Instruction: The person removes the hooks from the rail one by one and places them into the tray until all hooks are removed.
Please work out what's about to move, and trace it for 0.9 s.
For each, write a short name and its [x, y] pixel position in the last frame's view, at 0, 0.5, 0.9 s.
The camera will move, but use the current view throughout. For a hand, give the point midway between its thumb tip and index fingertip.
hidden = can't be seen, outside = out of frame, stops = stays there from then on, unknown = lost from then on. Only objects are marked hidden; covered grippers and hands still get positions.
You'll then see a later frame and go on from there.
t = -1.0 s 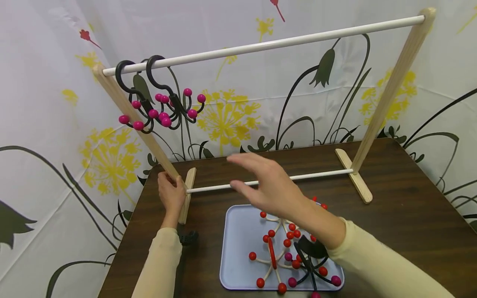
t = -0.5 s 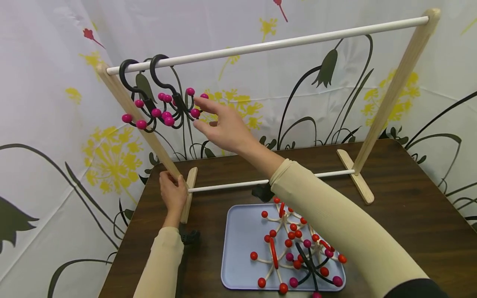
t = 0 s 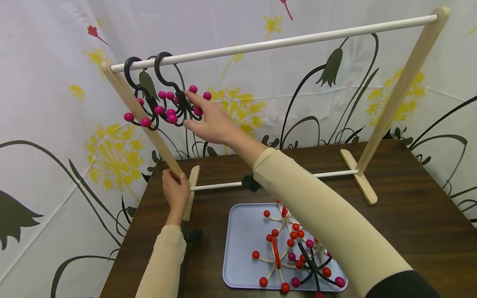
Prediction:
black hook with pink balls: [183, 101] [202, 97] [227, 93]
right hand: [177, 106] [191, 101] [213, 99]

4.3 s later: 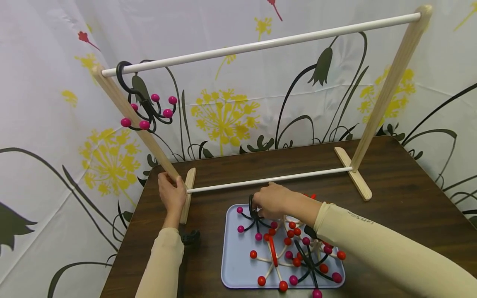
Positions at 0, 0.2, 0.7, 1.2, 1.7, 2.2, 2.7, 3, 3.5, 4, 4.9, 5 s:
black hook with pink balls: [148, 108] [148, 108] [148, 108] [148, 108] [148, 108] [189, 101] [203, 100] [207, 100] [211, 82] [223, 118] [227, 234] [231, 238]
right hand: [248, 212] [249, 209] [249, 194] [207, 151] [159, 122] [178, 106] [194, 103] [197, 103] [203, 88] [210, 122] [217, 238] [221, 242]

